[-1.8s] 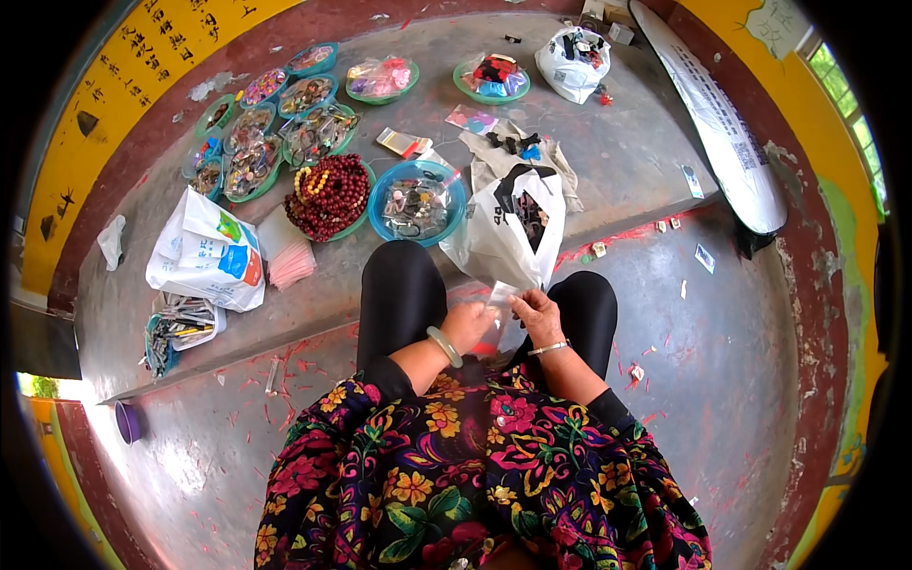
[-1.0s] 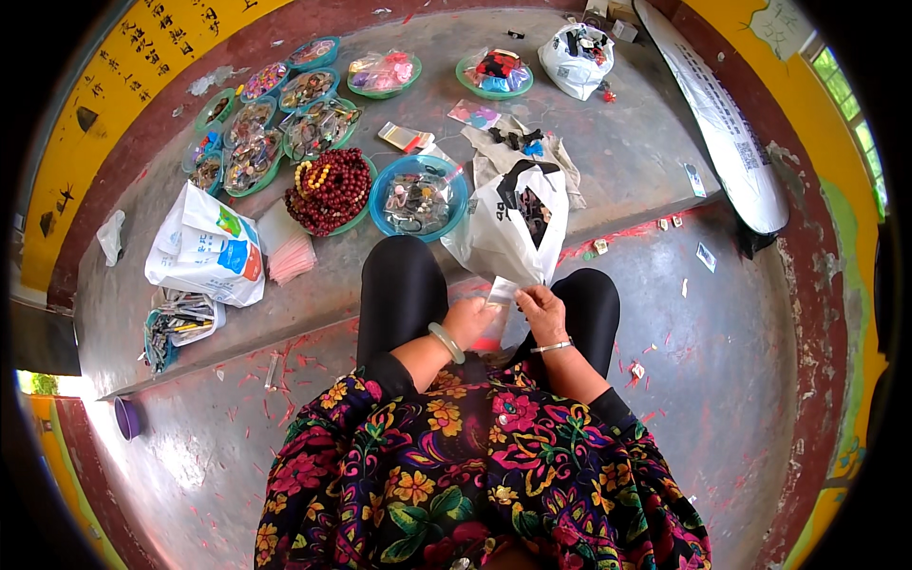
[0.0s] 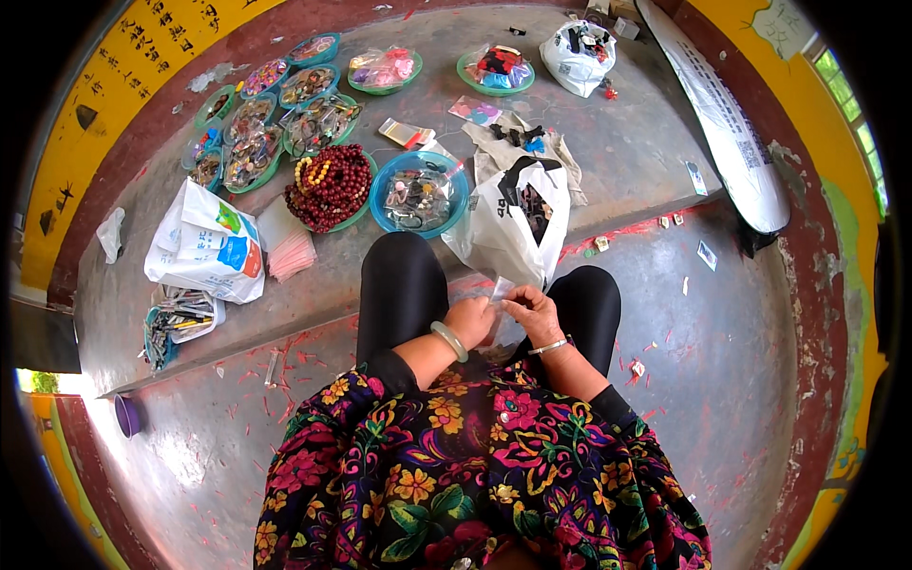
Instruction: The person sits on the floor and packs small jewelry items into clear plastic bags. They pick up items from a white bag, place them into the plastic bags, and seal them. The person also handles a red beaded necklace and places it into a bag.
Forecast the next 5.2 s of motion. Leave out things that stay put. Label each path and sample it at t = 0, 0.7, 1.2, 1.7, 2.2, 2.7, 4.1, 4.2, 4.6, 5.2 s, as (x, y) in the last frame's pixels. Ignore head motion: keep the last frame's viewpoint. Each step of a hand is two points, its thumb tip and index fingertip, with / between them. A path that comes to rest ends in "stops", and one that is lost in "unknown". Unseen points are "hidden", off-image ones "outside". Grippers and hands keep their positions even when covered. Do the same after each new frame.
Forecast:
stack of small clear bags with red strip: (497, 308) (491, 313) (493, 321) (466, 315) (327, 289) (348, 261) stops
single small clear plastic bag: hidden hidden (512, 307) (525, 299) (511, 285) (505, 294) stops
left hand: (493, 308)/(483, 311) (506, 317)/(513, 307) (503, 332)/(513, 321) (483, 314)/(494, 302) (337, 286)/(336, 286) (342, 248)/(338, 243) (498, 296)/(499, 297) stops
right hand: (505, 302)/(509, 298) (514, 306)/(514, 304) (526, 295)/(528, 293) (548, 279)/(546, 280) (542, 278)/(540, 279) (533, 286)/(530, 289) (517, 297)/(516, 302) (517, 298)/(517, 301) (510, 305)/(509, 304) (512, 299)/(509, 292)

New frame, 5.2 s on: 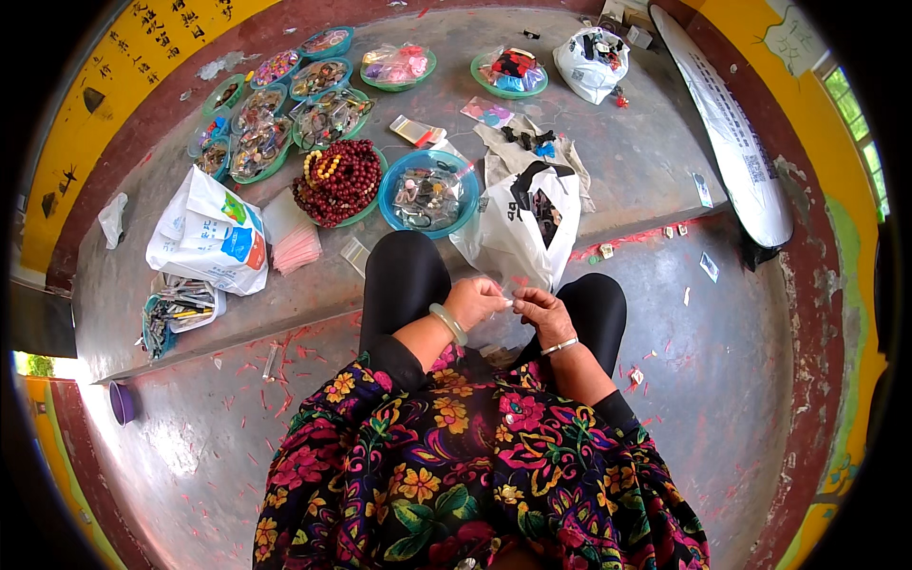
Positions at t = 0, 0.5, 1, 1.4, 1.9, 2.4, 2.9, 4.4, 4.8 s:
left hand: (508, 301)/(502, 303) (506, 304)/(493, 301) (508, 304)/(493, 299) (525, 316)/(521, 302) (508, 301)/(505, 301) (516, 290)/(516, 295) (514, 295)/(513, 295) (502, 299)/(508, 297) (498, 309)/(499, 303)
right hand: (520, 302)/(517, 296) (519, 301)/(514, 299) (511, 305)/(504, 300) (521, 298)/(515, 294) (518, 301)/(516, 303) (525, 296)/(521, 298) (522, 299)/(519, 302) (508, 316)/(517, 315) (506, 317)/(509, 302)

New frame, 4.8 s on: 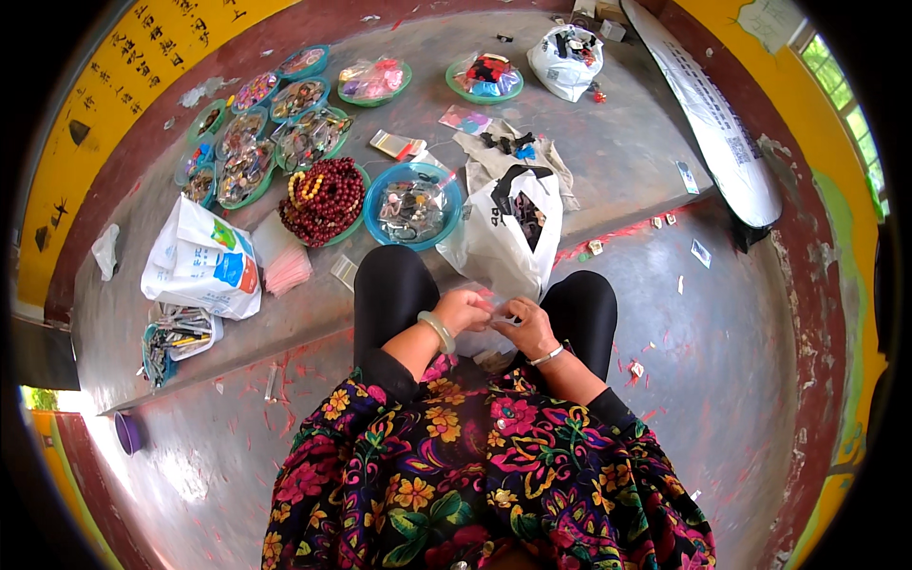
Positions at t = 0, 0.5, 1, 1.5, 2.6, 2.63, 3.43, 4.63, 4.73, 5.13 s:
single small clear plastic bag: (492, 309) (486, 305) (488, 300) hidden (486, 297) stops
dark hair ties with yellow and teal beads: hidden hidden hidden hidden hidden hidden hidden (514, 276) (513, 284) (502, 291)
right hand: (497, 322)/(499, 307) (496, 331)/(494, 324) (529, 284)/(529, 267) (483, 258)/(482, 260) (521, 248)/(521, 235) (518, 252)/(519, 239) (512, 231)/(515, 228) (524, 264)/(523, 260) (524, 275)/(522, 270) (509, 291)/(508, 286)

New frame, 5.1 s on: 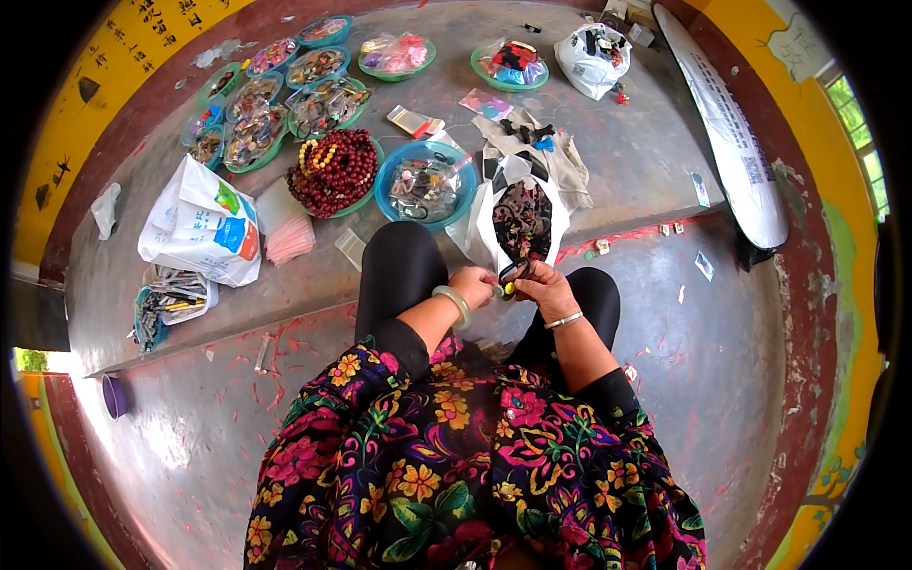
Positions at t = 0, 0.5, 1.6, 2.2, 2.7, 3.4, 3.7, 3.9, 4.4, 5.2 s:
left hand: (492, 290)/(494, 288) (492, 290)/(490, 289) (500, 284)/(508, 287) (503, 285)/(508, 286) (501, 280)/(508, 278) (498, 275)/(505, 275) (496, 282)/(506, 282) (496, 286)/(506, 283) (499, 289)/(517, 275) (500, 279)/(510, 261)
right hand: (519, 282)/(518, 276) (507, 290)/(511, 285) (514, 289)/(517, 283) (510, 289)/(512, 283) (512, 280)/(515, 282) (515, 283)/(517, 280) (507, 291)/(510, 282) (504, 295)/(508, 285) (505, 293)/(504, 283) (503, 307)/(502, 293)

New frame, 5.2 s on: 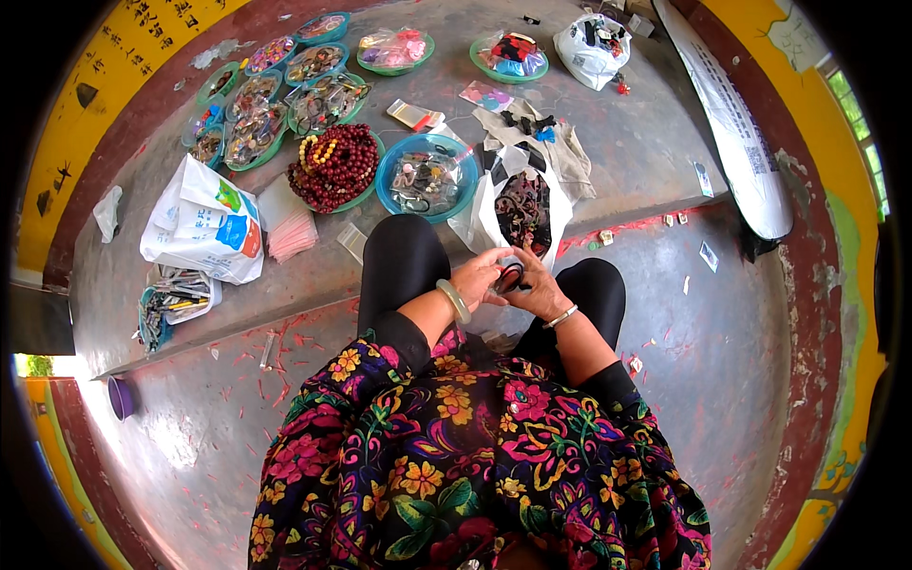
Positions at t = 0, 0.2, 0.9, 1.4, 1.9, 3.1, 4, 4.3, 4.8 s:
dark hair ties with yellow and teal beads: (510, 278) (508, 281) (529, 261) (523, 271) (521, 278) (513, 291) (504, 289) stops
left hand: (502, 270)/(512, 252) (504, 272)/(515, 256) (501, 259)/(503, 255) (506, 283)/(510, 272) (507, 289)/(513, 281) (510, 294)/(511, 297) (506, 270)/(512, 277) (501, 260)/(509, 268) (500, 262)/(507, 270)
right hand: (507, 299)/(505, 285) (503, 303)/(502, 289) (530, 263)/(527, 259) (522, 288)/(519, 271) (519, 298)/(512, 287) (525, 275)/(523, 271) (520, 276)/(518, 267) (524, 271)/(523, 270) (524, 270)/(521, 270)

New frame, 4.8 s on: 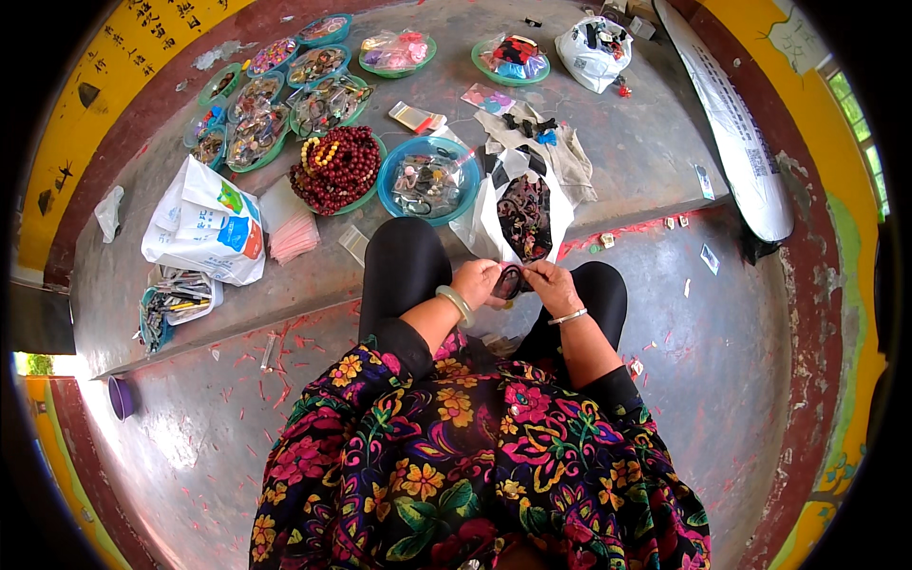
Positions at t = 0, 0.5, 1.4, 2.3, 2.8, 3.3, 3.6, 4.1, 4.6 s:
left hand: (501, 265)/(509, 272) (502, 265)/(510, 271) (504, 265)/(512, 270) (504, 267)/(514, 270) (503, 269)/(514, 274) (507, 273)/(517, 276) stops
right hand: (525, 273)/(523, 273) (526, 272)/(524, 272) (525, 277)/(524, 263) (523, 278)/(520, 268) (517, 288)/(515, 275) (516, 296)/(513, 289) (514, 299)/(510, 294) (514, 292)/(513, 283) (513, 281)/(520, 261)

